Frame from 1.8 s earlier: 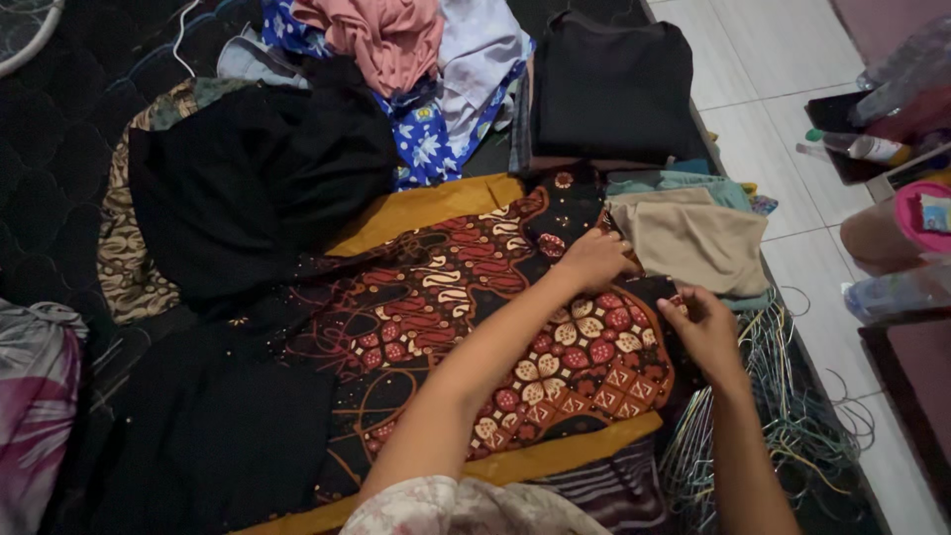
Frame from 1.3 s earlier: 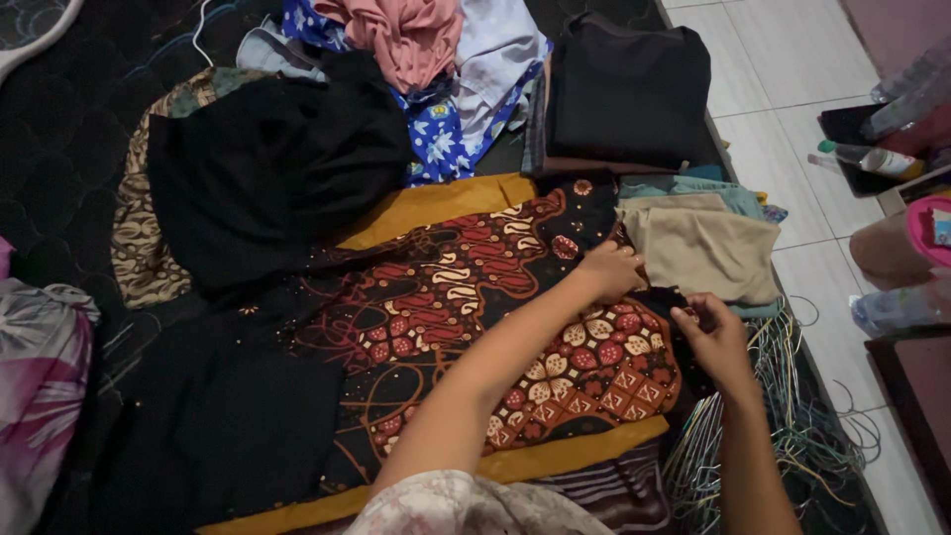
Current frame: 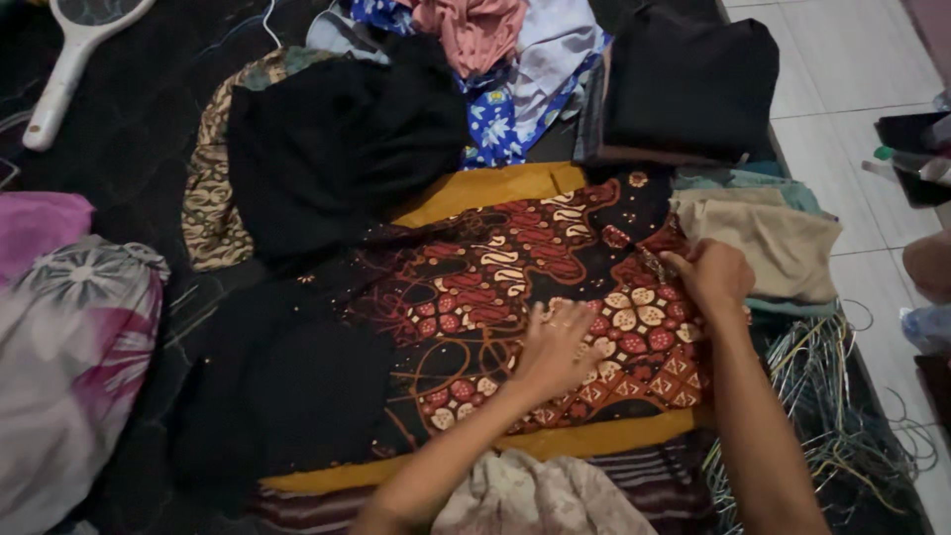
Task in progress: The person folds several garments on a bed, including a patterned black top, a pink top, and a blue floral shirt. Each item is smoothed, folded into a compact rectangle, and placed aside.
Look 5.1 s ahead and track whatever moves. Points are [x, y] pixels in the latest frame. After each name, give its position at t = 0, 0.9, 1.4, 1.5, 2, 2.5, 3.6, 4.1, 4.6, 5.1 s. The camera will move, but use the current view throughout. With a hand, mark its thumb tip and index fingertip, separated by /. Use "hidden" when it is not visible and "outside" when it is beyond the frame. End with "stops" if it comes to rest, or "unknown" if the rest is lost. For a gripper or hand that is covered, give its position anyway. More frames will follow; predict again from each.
black and red batik shirt: [453, 327] [439, 336] [465, 344] [457, 351] [460, 342] [453, 337] [453, 339] [452, 333] [452, 329] [459, 326]
left hand: [605, 348]/[592, 305] [665, 400]/[681, 352] [471, 311]/[436, 289] [381, 308]/[343, 283] [184, 372]/[153, 393] [189, 448]/[177, 455] [281, 227]/[249, 223] [258, 215]/[236, 216] [245, 216]/[226, 221] [176, 191]/[164, 182]
right hand: [665, 260]/[693, 263] [673, 237]/[690, 228] [615, 323]/[628, 286] [621, 317]/[639, 285] [631, 300]/[657, 283] [623, 299]/[645, 279] [620, 188]/[637, 191] [615, 226]/[623, 215] [613, 196]/[605, 178] [640, 211]/[648, 193]

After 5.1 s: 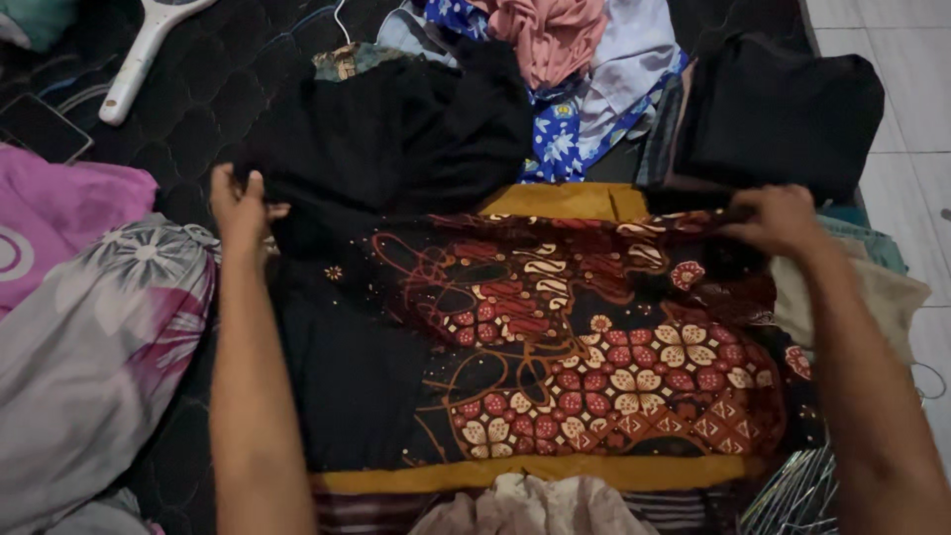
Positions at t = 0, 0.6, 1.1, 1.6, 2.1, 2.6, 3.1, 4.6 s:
black and red batik shirt: [520, 334] [512, 329] [502, 382] [499, 383] [518, 376] [514, 372] [529, 351] [542, 265]
left hand: [257, 171]/[247, 161] [197, 216]/[177, 201] [226, 451]/[219, 446] [171, 433]/[171, 447] [292, 334]/[248, 337] [271, 284]/[255, 321] [231, 284]/[227, 281] [512, 285]/[483, 245]
right hand: [724, 233]/[734, 214] [828, 230]/[835, 221] [803, 425]/[798, 397] [825, 395]/[815, 376] [775, 334]/[799, 339] [772, 320]/[780, 336] [831, 324]/[850, 309] [550, 297]/[580, 244]

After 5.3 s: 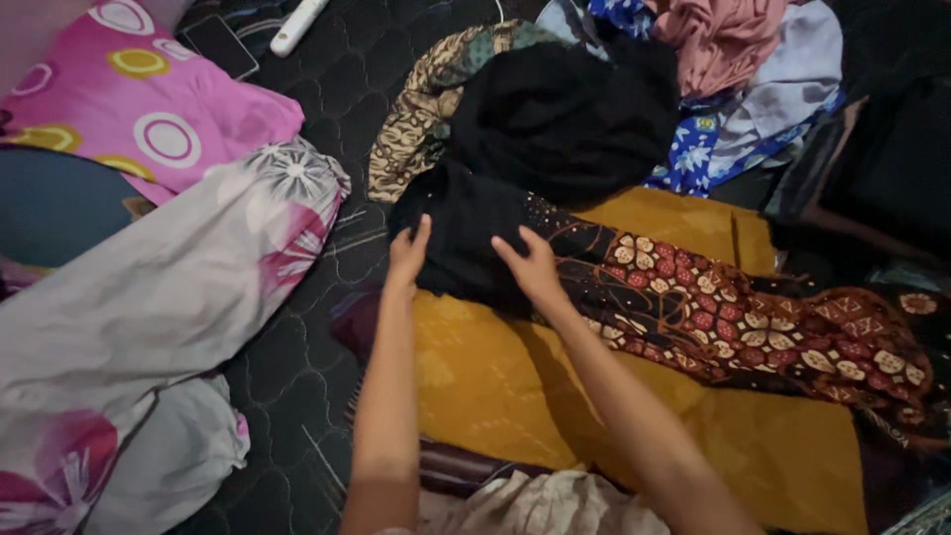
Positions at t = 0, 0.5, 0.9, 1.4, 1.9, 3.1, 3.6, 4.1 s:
black and red batik shirt: [639, 290] [641, 288] [638, 282] [617, 279] [609, 268] [634, 277] stops
crumpled black garment: [562, 119] [562, 119] [562, 119] [554, 90] [576, 45] [577, 72] stops
left hand: [428, 221]/[424, 233] [459, 192]/[452, 185] [458, 202]/[433, 205] [453, 207]/[437, 205] [456, 181]/[441, 183] [437, 163]/[430, 158] [449, 211]/[444, 203] [485, 227]/[480, 219]
right hand: [495, 240]/[502, 226] [560, 280]/[570, 266] [548, 251]/[577, 232] [571, 125]/[556, 97] [581, 126]/[569, 72] [610, 263]/[634, 231] [554, 230]/[572, 227] [556, 228]/[576, 207]

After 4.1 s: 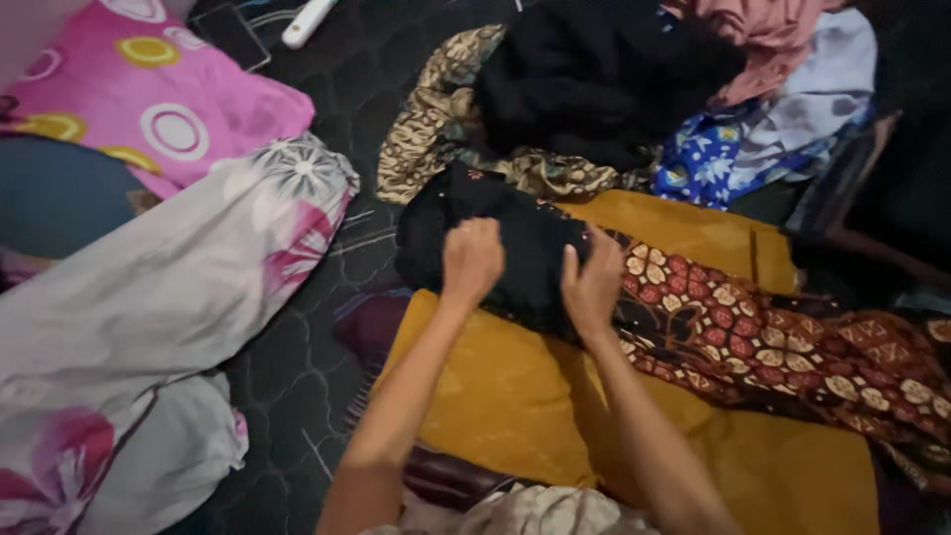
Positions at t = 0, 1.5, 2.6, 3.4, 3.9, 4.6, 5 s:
black and red batik shirt: [646, 302] [642, 314] [645, 322] [620, 315] [577, 284] [559, 269] [558, 269]
left hand: [496, 241]/[491, 233] [689, 403]/[716, 359] [771, 422]/[757, 393] [754, 320]/[781, 319] [633, 313]/[621, 295] [553, 277]/[552, 245] [575, 256]/[566, 243]
right hand: [568, 248]/[589, 228] outside/[922, 514] outside/[933, 527] [825, 400]/[844, 370] [674, 401]/[673, 367] [664, 392]/[655, 343] [661, 386]/[659, 343]

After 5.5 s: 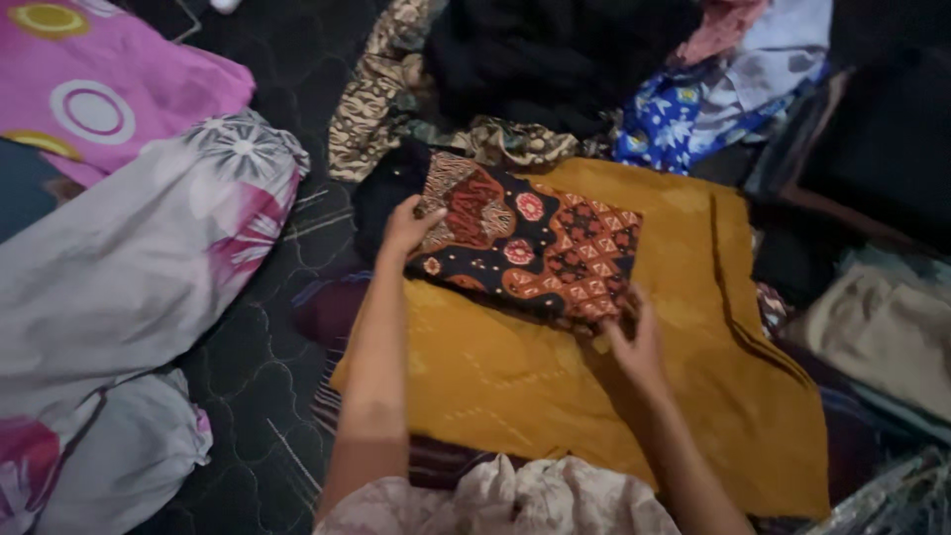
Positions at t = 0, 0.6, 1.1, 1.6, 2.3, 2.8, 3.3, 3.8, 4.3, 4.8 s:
black and red batik shirt: [502, 241] [518, 228] [583, 240] [580, 241] [577, 250] [574, 239] [576, 244] stops
left hand: [444, 212]/[422, 196] [446, 190]/[433, 175] [516, 215]/[504, 209] [497, 210]/[483, 203] [642, 240]/[646, 206] [555, 213]/[538, 170] [544, 209]/[533, 168] [589, 242]/[588, 207] [536, 234]/[527, 197] [554, 220]/[533, 186]
right hand: [613, 320]/[631, 285] [629, 251]/[649, 247] [700, 273]/[740, 241] [649, 292]/[672, 252] [653, 235]/[669, 208] [659, 242]/[684, 207] [665, 244]/[688, 210] [600, 245]/[609, 213] [668, 261]/[685, 234] [692, 266]/[709, 260]

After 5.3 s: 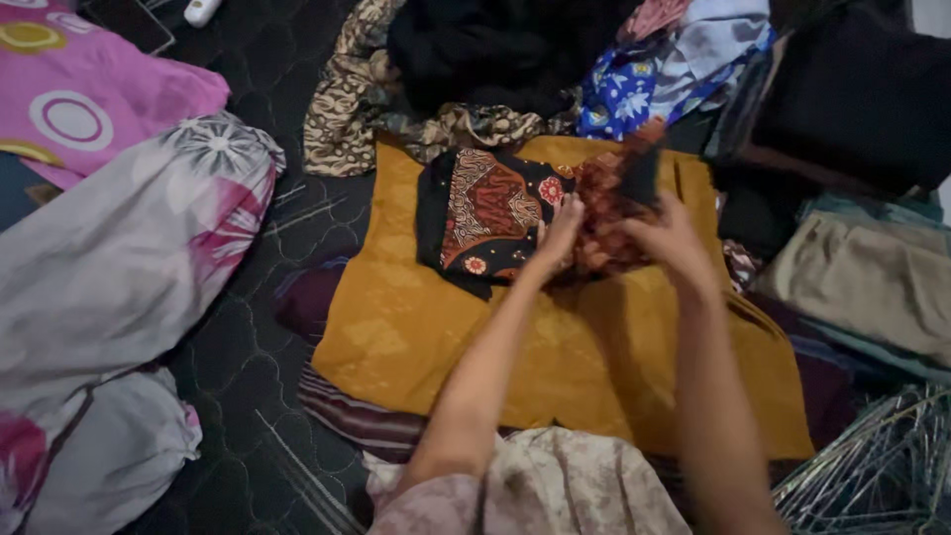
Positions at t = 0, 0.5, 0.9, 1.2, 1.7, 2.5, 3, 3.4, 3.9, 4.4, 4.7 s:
black and red batik shirt: [535, 215] [495, 223] [491, 211] [485, 219] [489, 218] [488, 215] [554, 243] [549, 233] [546, 241] [553, 247] [544, 252]
left hand: [586, 206]/[575, 194] [465, 207]/[452, 197] [456, 200]/[435, 168] [469, 196]/[456, 167] [467, 209]/[454, 179] [451, 200]/[444, 183] [478, 208]/[507, 224] [538, 239]/[516, 203] [534, 250]/[518, 220] [573, 241]/[571, 228] [605, 211]/[588, 197]
right hand: [617, 222]/[621, 196] [452, 254]/[456, 227] [490, 197]/[504, 164] [481, 206]/[498, 170] [492, 254]/[507, 221] [501, 210]/[512, 160] [535, 319]/[520, 278] [557, 243]/[576, 209] [540, 254]/[555, 220] [631, 237]/[633, 233] [613, 223]/[614, 226]

